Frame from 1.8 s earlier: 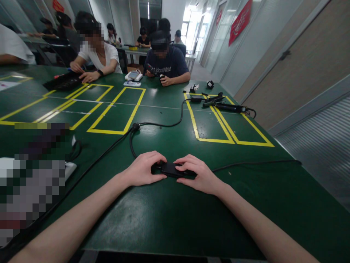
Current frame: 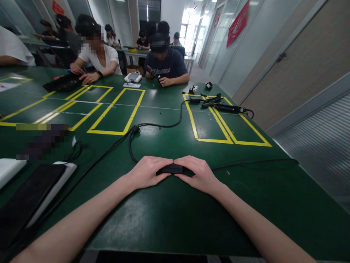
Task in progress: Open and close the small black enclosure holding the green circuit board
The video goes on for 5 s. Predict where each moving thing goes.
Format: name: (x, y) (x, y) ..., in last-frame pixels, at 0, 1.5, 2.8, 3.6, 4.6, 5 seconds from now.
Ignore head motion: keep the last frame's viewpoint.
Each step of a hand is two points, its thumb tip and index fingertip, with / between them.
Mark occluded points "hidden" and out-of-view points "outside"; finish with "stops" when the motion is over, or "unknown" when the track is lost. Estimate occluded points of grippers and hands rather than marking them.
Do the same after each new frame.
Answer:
black enclosure base: (174, 172) (173, 171) (251, 128) (244, 146) (224, 147) (174, 201)
black enclosure lid: (174, 168) (174, 167) (253, 125) (247, 139) (231, 145) (212, 150)
green circuit board with black power cord: hidden hidden hidden (241, 143) (224, 143) (178, 187)
left hand: (171, 174)/(176, 163) (127, 157)/(116, 133) (187, 186)/(178, 187) (184, 187)/(175, 190) (185, 184)/(176, 188) (185, 194)/(177, 182)
right hand: (176, 174)/(172, 165) (178, 175)/(173, 167) (245, 128)/(258, 131) (250, 139)/(248, 143) (221, 147)/(225, 142) (181, 193)/(174, 186)

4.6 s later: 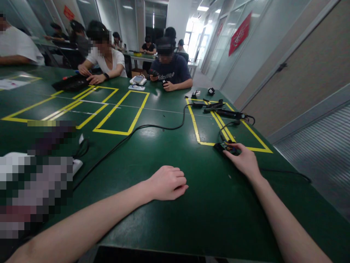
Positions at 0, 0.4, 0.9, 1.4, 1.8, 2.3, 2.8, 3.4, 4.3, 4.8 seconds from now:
black enclosure base: (225, 151) (178, 200) (179, 182) (179, 182) (179, 182) (179, 182) (179, 182) (179, 182) (179, 182) (178, 176)
black enclosure lid: (232, 149) (214, 153) (180, 161) (180, 161) (178, 160) (178, 160) (180, 157) (175, 157) stops
green circuit board with black power cord: (225, 147) (180, 188) (180, 178) (180, 177) (178, 172) (176, 170) (174, 168) (174, 167) (177, 174) (176, 172)
left hand: (187, 186)/(178, 189) (187, 196)/(179, 183) (183, 188)/(187, 167) (169, 174)/(173, 171) (167, 170)/(167, 171) (165, 167)/(163, 169) (169, 157)/(170, 155) (172, 156)/(165, 162) (175, 161)/(165, 170) (172, 156)/(163, 167)
right hand: (223, 151)/(227, 146) (183, 194)/(177, 187) (184, 180)/(176, 172) (181, 186)/(175, 170) (181, 177)/(176, 168) (188, 169)/(185, 166) (189, 168)/(185, 165) (189, 165)/(186, 166) (189, 167)/(194, 177) (188, 167)/(185, 171)

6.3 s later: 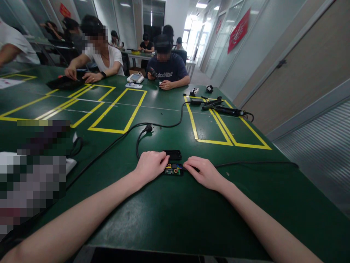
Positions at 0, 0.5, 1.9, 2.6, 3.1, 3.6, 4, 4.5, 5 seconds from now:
black enclosure base: (173, 174) (173, 174) (173, 174) (173, 174) (173, 174) (173, 174) (173, 174) (177, 175) (180, 171)
black enclosure lid: (172, 155) (172, 155) (176, 157) (175, 158) (174, 158) (174, 157) (173, 164) (177, 169) (180, 166)
left hand: (166, 156)/(161, 164) (167, 156)/(161, 164) (172, 158)/(165, 163) (167, 150)/(164, 152) (164, 148)/(164, 154) (163, 148)/(164, 155) (162, 147)/(162, 160) (179, 175)/(171, 167) (171, 172)/(176, 162)
right hand: (184, 165)/(183, 171) (182, 167)/(183, 172) (182, 157)/(182, 152) (180, 165)/(177, 154) (179, 163)/(176, 154) (179, 163)/(176, 154) (181, 161)/(177, 159) (176, 176)/(172, 167) (180, 171)/(176, 163)

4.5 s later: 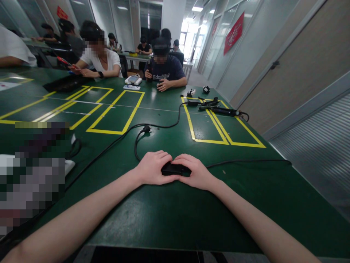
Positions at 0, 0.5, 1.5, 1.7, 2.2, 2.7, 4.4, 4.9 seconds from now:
black enclosure base: (175, 174) (178, 170) (178, 167) (178, 167) (180, 168) (186, 172) hidden hidden
black enclosure lid: (175, 168) (178, 165) (178, 163) (178, 163) (180, 165) (185, 167) hidden hidden
left hand: (177, 175)/(169, 167) (169, 171)/(174, 162) (175, 168)/(177, 160) (175, 169)/(178, 158) (173, 167)/(180, 159) (177, 170)/(186, 166) (174, 164)/(177, 160) (173, 164)/(177, 161)
right hand: (174, 176)/(169, 167) (177, 171)/(174, 163) (178, 168)/(174, 161) (179, 168)/(175, 162) (179, 170)/(177, 162) (185, 168)/(184, 163) unknown

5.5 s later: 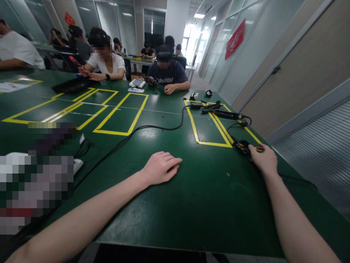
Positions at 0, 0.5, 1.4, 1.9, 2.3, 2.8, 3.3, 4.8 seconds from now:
black enclosure base: (244, 151) (247, 149) (207, 174) (175, 194) (175, 194) (175, 194) (174, 176) (177, 174)
black enclosure lid: (247, 145) (250, 145) (209, 152) (179, 157) (181, 159) (179, 157) (176, 152) (175, 150)
green circuit board with black power cord: (242, 148) (245, 146) (182, 178) (186, 174) (186, 171) (182, 170) (179, 164) (179, 162)
left hand: (178, 166)/(182, 162) (178, 165)/(182, 162) (186, 186)/(184, 171) (185, 189)/(187, 163) (181, 177)/(181, 167) (173, 168)/(178, 167) (168, 162)/(170, 161) (168, 151)/(161, 164)
right hand: (248, 145)/(253, 145) (243, 145)/(249, 147) (184, 181)/(179, 175) (184, 178)/(179, 171) (188, 176)/(181, 167) (181, 183)/(180, 167) (181, 168)/(175, 156) (190, 153)/(199, 166)

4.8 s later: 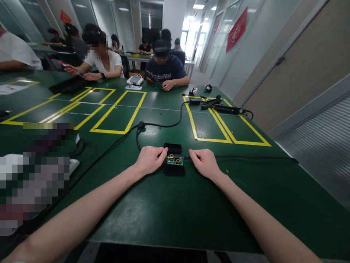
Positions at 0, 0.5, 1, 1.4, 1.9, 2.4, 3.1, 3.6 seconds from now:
green circuit board with black power cord: (175, 160) (175, 168) (172, 162) stops
left hand: (166, 149)/(159, 162) (168, 156)/(160, 167) (163, 150)/(160, 157) (164, 152)/(162, 156) (166, 152)/(167, 151) (162, 148)/(163, 149) (161, 142)/(167, 145) (162, 144)/(168, 147)
right hand: (188, 151)/(198, 163) (185, 155)/(196, 165) (181, 156)/(185, 165) (182, 158)/(178, 156) (184, 157)/(177, 148) (182, 156)/(175, 158) (184, 155)/(183, 156) (185, 155)/(184, 157)

